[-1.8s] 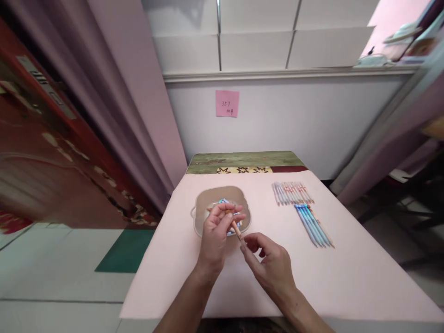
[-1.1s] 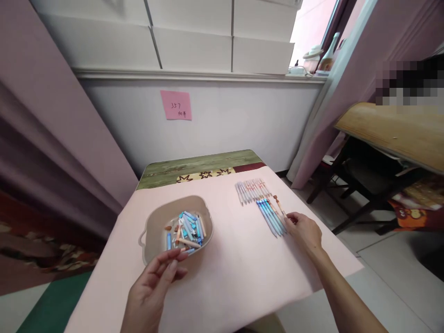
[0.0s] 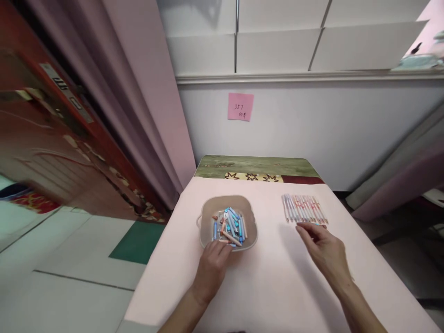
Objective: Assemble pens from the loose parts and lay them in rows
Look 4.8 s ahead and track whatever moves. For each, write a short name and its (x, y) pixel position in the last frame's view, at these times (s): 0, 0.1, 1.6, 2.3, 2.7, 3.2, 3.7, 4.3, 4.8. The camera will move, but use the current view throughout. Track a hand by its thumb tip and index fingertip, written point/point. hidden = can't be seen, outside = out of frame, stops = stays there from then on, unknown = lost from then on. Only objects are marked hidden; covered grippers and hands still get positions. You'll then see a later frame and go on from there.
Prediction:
peach pen lower barrel: (232, 239) (232, 239) (227, 233) (248, 202) (239, 204) (229, 205) (227, 219) stops
white pen refill: hidden hidden hidden hidden hidden (219, 206) (202, 198) (206, 197) (212, 201)
left hand: (227, 252)/(238, 249) (228, 251)/(239, 248) (209, 207)/(208, 205) (207, 206)/(210, 205) (199, 207)/(198, 208) (213, 210)/(212, 213) (202, 189)/(202, 192) (205, 187)/(205, 189) (213, 193)/(212, 197)
right hand: (300, 228)/(300, 226) (285, 224)/(285, 223) (226, 231)/(233, 233) (245, 207)/(242, 205) (221, 217)/(222, 218) (222, 214)/(229, 216) (228, 221)/(225, 223) (225, 224)/(223, 228) (225, 223)/(223, 226)

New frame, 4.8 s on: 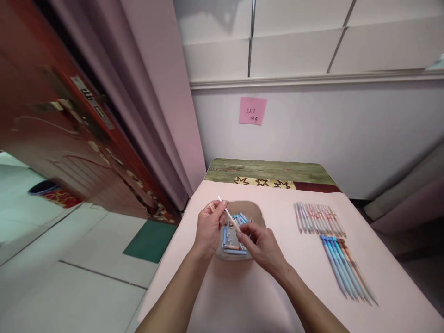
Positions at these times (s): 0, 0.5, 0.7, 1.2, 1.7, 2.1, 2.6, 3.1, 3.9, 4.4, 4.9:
peach pen upper barrel: hidden (224, 216) (226, 216) (216, 214) (204, 213) (210, 218) (199, 214) (204, 215) (212, 217) (222, 220) (231, 222)
peach pen lower barrel: (237, 228) (247, 221) (244, 223) (234, 239) (242, 207) (231, 210) (197, 227) (200, 228) hidden hidden hidden
white pen refill: (226, 210) (246, 209) (243, 212) hidden hidden hidden (193, 218) (197, 217) (204, 217) (214, 221) (224, 223)
left hand: (228, 202)/(226, 206) (227, 213)/(229, 215) (229, 216)/(232, 214) (235, 222)/(239, 223) (215, 214)/(212, 207) (220, 217)/(219, 209) (207, 214)/(210, 213) (209, 212)/(207, 206) (216, 212)/(213, 207) (226, 217)/(223, 213) (238, 219)/(236, 219)
right hand: (239, 234)/(236, 237) (247, 227)/(245, 223) (243, 229)/(243, 229) (243, 223)/(231, 215) (246, 214)/(242, 209) (231, 218)/(235, 217) (245, 207)/(242, 208) (242, 233)/(237, 233) (241, 234)/(238, 234) (240, 228)/(240, 228) (257, 233)/(252, 229)

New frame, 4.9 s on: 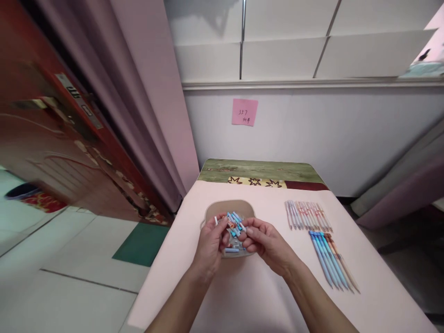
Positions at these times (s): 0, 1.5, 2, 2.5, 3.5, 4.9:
peach pen upper barrel: (222, 220) (207, 221) (214, 222) (223, 223) (222, 222) (226, 221)
peach pen lower barrel: hidden hidden (210, 246) (215, 241) (225, 234) (244, 235)
white pen refill: (216, 221) (195, 222) (201, 222) (215, 224) (212, 223) hidden
left hand: (229, 217)/(227, 217) (208, 216)/(208, 219) (214, 217)/(214, 222) (229, 220)/(227, 224) (221, 216)/(222, 216) (230, 219)/(228, 219)
right hand: (247, 229)/(243, 226) (237, 236)/(233, 237) (237, 227)/(235, 228) (238, 230)/(235, 233) (231, 241)/(229, 237) (253, 245)/(252, 240)

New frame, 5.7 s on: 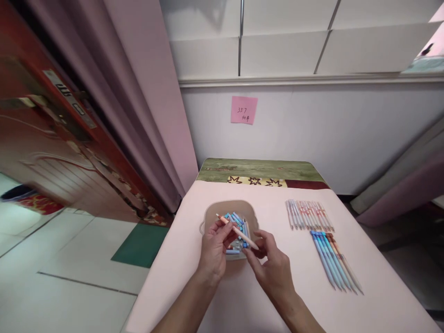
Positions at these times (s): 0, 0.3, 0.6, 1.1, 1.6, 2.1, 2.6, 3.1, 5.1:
peach pen upper barrel: (228, 223) (228, 223) (229, 224) (232, 229) (256, 214) (252, 227) (250, 228) (249, 229) (253, 230)
peach pen lower barrel: (246, 240) (244, 238) (243, 238) (243, 246) (259, 241) (258, 254) (256, 255) (256, 257) (260, 260)
left hand: (234, 224)/(230, 222) (235, 223)/(231, 223) (235, 225)/(233, 222) (237, 229)/(234, 227) (213, 209)/(212, 208) (230, 228)/(232, 233) unknown
right hand: (250, 248)/(253, 238) (250, 247)/(251, 242) (250, 245)/(247, 256) (243, 247)/(242, 256) (257, 231)/(253, 231) (256, 245)/(254, 246) (255, 246)/(253, 247) (254, 248)/(251, 251) (259, 248)/(255, 251)

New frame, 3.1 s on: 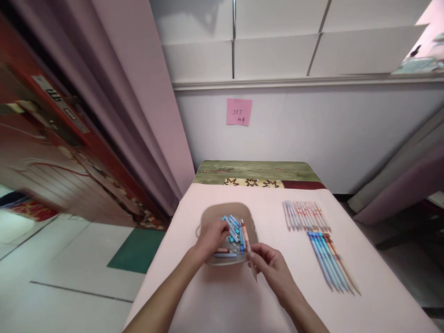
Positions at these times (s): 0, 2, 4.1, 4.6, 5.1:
peach pen upper barrel: (245, 232) (249, 234) (344, 249) (340, 248) (337, 249)
peach pen lower barrel: (252, 262) (257, 264) (356, 274) (354, 274) (351, 276)
left hand: (231, 232)/(231, 235) (223, 225)/(224, 227) unknown
right hand: (250, 252)/(247, 255) (254, 252)/(251, 255) (359, 268)/(355, 267) (358, 262)/(351, 260) (310, 234)/(304, 229)

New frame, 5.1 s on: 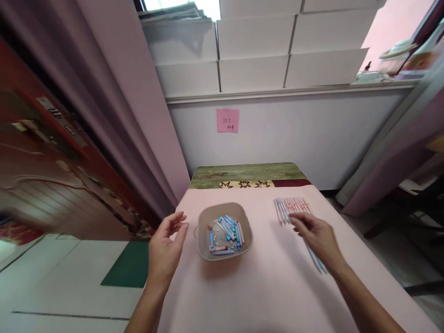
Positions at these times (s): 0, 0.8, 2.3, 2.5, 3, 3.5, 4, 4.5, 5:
peach pen upper barrel: (221, 249) (217, 247) (193, 227) stops
left hand: (187, 229)/(183, 217) (198, 229)/(193, 224) (194, 222)/(195, 217) (196, 227)/(195, 223) (194, 229)/(194, 226) (194, 228)/(194, 225) (197, 227)/(197, 224) (199, 230)/(198, 229) (197, 231)/(197, 228)
right hand: (293, 221)/(289, 218) (217, 249)/(222, 247) (219, 231)/(215, 230) (223, 224)/(221, 224) (212, 227)/(215, 224) (224, 234)/(224, 232) (222, 239)/(220, 238) (231, 225)/(230, 229) (231, 218)/(228, 219)

